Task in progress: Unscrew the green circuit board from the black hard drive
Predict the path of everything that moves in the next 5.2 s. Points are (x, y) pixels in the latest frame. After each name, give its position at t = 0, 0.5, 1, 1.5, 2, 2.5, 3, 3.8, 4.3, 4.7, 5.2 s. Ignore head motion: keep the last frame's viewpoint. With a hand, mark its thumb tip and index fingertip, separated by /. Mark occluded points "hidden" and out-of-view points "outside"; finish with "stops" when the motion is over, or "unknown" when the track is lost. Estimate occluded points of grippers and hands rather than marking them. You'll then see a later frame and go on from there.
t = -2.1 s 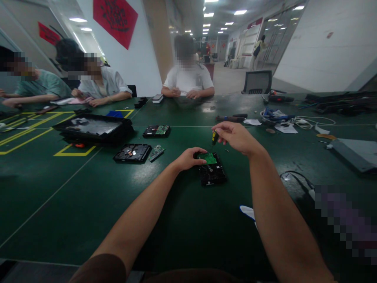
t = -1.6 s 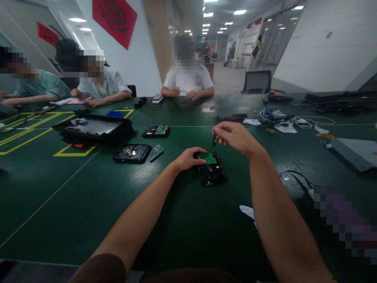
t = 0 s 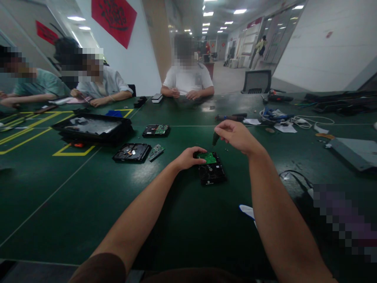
left hand: (205, 162)/(207, 151) (205, 162)/(207, 151) (205, 162)/(207, 151) (206, 162)/(207, 151) (206, 162)/(205, 159) stops
right hand: (214, 129)/(215, 131) (215, 128)/(212, 129) (215, 127)/(217, 131) (217, 131)/(219, 130) (215, 130)/(211, 128) (215, 132)/(214, 131) (208, 133)/(203, 129) (213, 138)/(212, 129) (216, 145)/(218, 134) (217, 145)/(224, 131) (218, 145)/(226, 130)

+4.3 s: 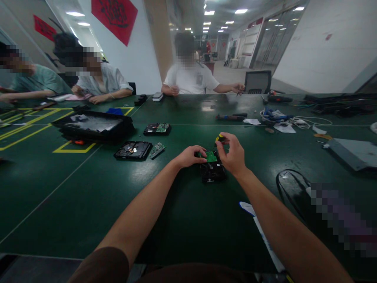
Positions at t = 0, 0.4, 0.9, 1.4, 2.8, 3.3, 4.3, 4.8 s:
right hand: (218, 144)/(220, 133) (219, 144)/(226, 130) (219, 143)/(228, 128) (214, 142)/(218, 127) (218, 131)/(216, 132) (216, 131)/(215, 131) (216, 131)/(216, 132) (220, 134)/(220, 135)

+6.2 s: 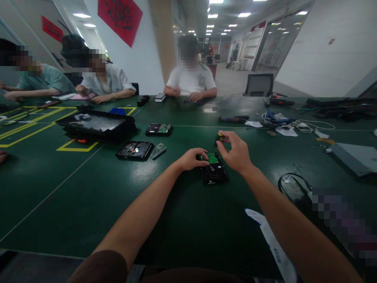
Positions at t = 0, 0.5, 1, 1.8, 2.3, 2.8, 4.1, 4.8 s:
right hand: (219, 142)/(219, 133) (219, 144)/(224, 128) (221, 144)/(227, 129) (219, 144)/(225, 128) (219, 144)/(226, 128) stops

